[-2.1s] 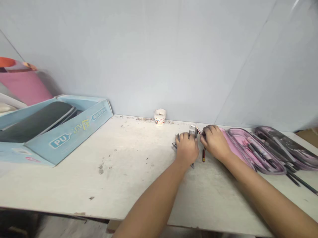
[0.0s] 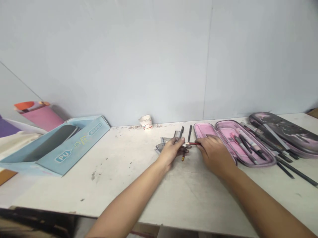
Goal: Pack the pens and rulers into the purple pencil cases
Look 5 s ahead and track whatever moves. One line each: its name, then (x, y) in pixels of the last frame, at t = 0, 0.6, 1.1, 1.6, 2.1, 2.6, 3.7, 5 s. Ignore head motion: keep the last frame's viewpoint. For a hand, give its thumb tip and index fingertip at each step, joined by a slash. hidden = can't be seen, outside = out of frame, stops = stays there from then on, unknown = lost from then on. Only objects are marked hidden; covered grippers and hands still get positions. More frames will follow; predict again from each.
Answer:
short red pencil: (195, 143) (192, 147) (191, 148) (197, 152) (188, 149) (188, 154) (180, 154) hidden
small white pencil sharpener: (186, 145) (182, 145) (183, 147) (187, 152) (180, 149) (184, 151) (182, 149) (176, 147)
left hand: (185, 138)/(184, 142) (189, 147)/(188, 146) (189, 149)/(187, 147) (190, 156)/(192, 151) (187, 149)/(187, 148) (189, 157)/(188, 151) (187, 155)/(185, 147) (183, 147)/(182, 146)
right hand: (199, 146)/(197, 145) (195, 150)/(193, 149) (198, 151)/(195, 153) (199, 154)/(200, 157) (195, 154)/(195, 156) (189, 147)/(197, 152) (181, 147)/(191, 149) (189, 150)/(189, 151)

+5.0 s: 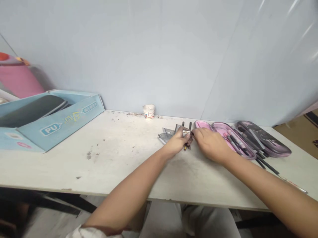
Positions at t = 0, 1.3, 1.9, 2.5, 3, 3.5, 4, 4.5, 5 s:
short red pencil: hidden (198, 132) (194, 134) (215, 139) (229, 143) stops
small white pencil sharpener: (186, 134) (183, 131) (183, 131) (186, 135) (129, 129) (115, 116) (132, 121) (116, 108) (160, 115)
white paper cup: (149, 111) (149, 111) (149, 111) (149, 111) (149, 111) (138, 125) (135, 128) (142, 115) (143, 115)
left hand: (193, 135)/(190, 135) (191, 130)/(188, 130) (192, 131)/(188, 130) (194, 138)/(191, 136) (133, 129)/(132, 128) (117, 117)/(117, 117) (131, 125)/(129, 122) (119, 110)/(122, 108) (161, 118)/(165, 112)
right hand: (196, 139)/(195, 140) (198, 136)/(196, 127) (197, 138)/(190, 129) (225, 136)/(228, 137) (166, 118)/(167, 118) (138, 123)/(141, 122) (136, 129)/(139, 129) (143, 115)/(146, 114) (165, 120)/(162, 113)

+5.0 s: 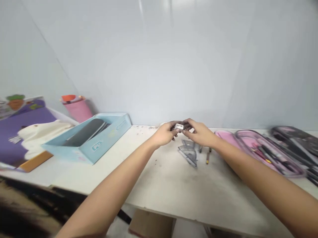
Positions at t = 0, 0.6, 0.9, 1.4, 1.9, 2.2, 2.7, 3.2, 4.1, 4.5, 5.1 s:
short red pencil: (208, 157) (208, 157) (208, 157) (208, 157) (214, 142) (254, 143) (276, 150) (278, 153) (283, 160) stops
small white pencil sharpener: (179, 126) (256, 118) (248, 130) stops
long black pencil: (210, 149) (210, 149) (210, 149) (210, 149) (210, 149) (210, 149) (210, 149) (216, 136) (214, 139) (220, 145) (224, 140)
left hand: (180, 130)/(184, 123) (254, 116)/(253, 117) (238, 123)/(239, 120) (216, 133)/(210, 130) (213, 146)/(212, 151) (254, 146)/(256, 149) (278, 159)/(269, 151) (228, 152)/(225, 146) (204, 143)/(205, 136) (215, 147)/(208, 145) (212, 147)/(208, 149)
right hand: (184, 131)/(181, 125) (261, 121)/(257, 116) (250, 127)/(247, 124) (225, 129)/(224, 128) (228, 148)/(225, 148) (260, 148)/(255, 146) (282, 154)/(283, 154) (260, 151)/(257, 149) (226, 138)/(224, 136) (231, 144)/(230, 148) (236, 145)/(233, 142)

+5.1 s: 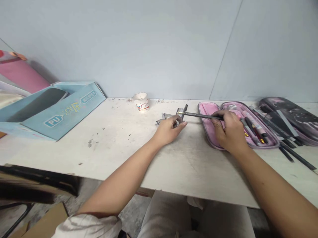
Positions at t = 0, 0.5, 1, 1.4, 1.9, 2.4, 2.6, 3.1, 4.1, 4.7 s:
long black pencil: (200, 116) (190, 119) (200, 119) (194, 121) (236, 112) (237, 116) (238, 122) stops
black capped pen: (184, 111) (184, 111) (184, 111) (184, 111) (184, 111) (184, 111) (183, 111) (210, 104) (249, 128) (249, 128)
grey isosceles set square: (159, 124) (159, 124) (159, 124) (159, 124) (159, 124) (159, 124) (159, 124) (159, 124) (159, 124) (156, 132)
left hand: (187, 123)/(183, 126) (186, 127)/(187, 129) (182, 122)/(181, 122) (179, 124)/(181, 123) (229, 132)/(231, 124) (190, 120)/(181, 114) (182, 121)/(177, 119) (203, 123)/(204, 129) (216, 125)/(212, 115) (163, 139)/(162, 122)
right hand: (212, 121)/(211, 118) (206, 125)/(202, 125) (217, 120)/(212, 118) (208, 123)/(204, 122) (250, 121)/(247, 117) (240, 127)/(237, 122) (237, 127)/(236, 123) (205, 116)/(203, 120) (260, 130)/(259, 132) (186, 125)/(186, 123)

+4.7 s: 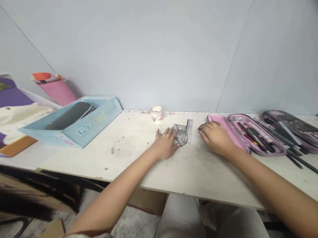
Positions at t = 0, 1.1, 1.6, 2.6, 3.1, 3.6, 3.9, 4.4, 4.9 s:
long grey set square: (180, 129) (178, 130) (176, 129) (224, 131) (226, 133) (222, 134) stops
grey protractor: (182, 138) (174, 148) (177, 150) (175, 144) (175, 144) (177, 148) (174, 147) (199, 122) (228, 131)
grey isosceles set square: (171, 139) (155, 140) (156, 140) (156, 143) stops
left hand: (180, 144)/(177, 130) (176, 144)/(179, 143) (181, 145)/(177, 134) (237, 146)/(227, 134) (227, 139)/(225, 131) (174, 135)/(177, 134) (172, 135)/(177, 135) (209, 127)/(204, 121) (238, 134)/(230, 132)
right hand: (200, 132)/(198, 130) (178, 127)/(180, 130) (190, 108)/(184, 117) (228, 133)/(225, 129) (227, 129)/(223, 131) (185, 122)/(179, 129) (180, 125)/(176, 131) (206, 130)/(204, 116) (233, 134)/(226, 129)

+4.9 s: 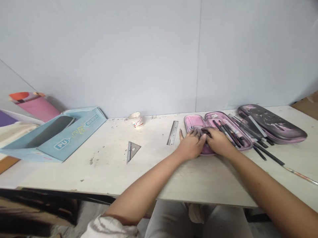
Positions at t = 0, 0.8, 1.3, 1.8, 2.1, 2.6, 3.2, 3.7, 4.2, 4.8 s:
grey protractor: (201, 133) (194, 142) (194, 142) (194, 142) (194, 142) (194, 142) (194, 142) (194, 142) hidden hidden
short straight ruler: (172, 133) (171, 137) (170, 136) (191, 120) (199, 129) (194, 135) (194, 135) (194, 135) hidden hidden
grey isosceles set square: (132, 150) (132, 150) (132, 150) (132, 150) (132, 150) (132, 150) (132, 155) (125, 149) (180, 128) (202, 133)
left hand: (206, 136)/(204, 133) (163, 129)/(171, 129) (162, 129)/(173, 128) (196, 131)/(196, 123) (209, 137)/(206, 133) (166, 134)/(169, 131) (130, 166)/(130, 156) (126, 157)/(130, 158) (180, 134)/(187, 133) (195, 138)/(198, 130)
right hand: (206, 135)/(201, 131) (164, 129)/(163, 131) (169, 128)/(169, 131) unknown

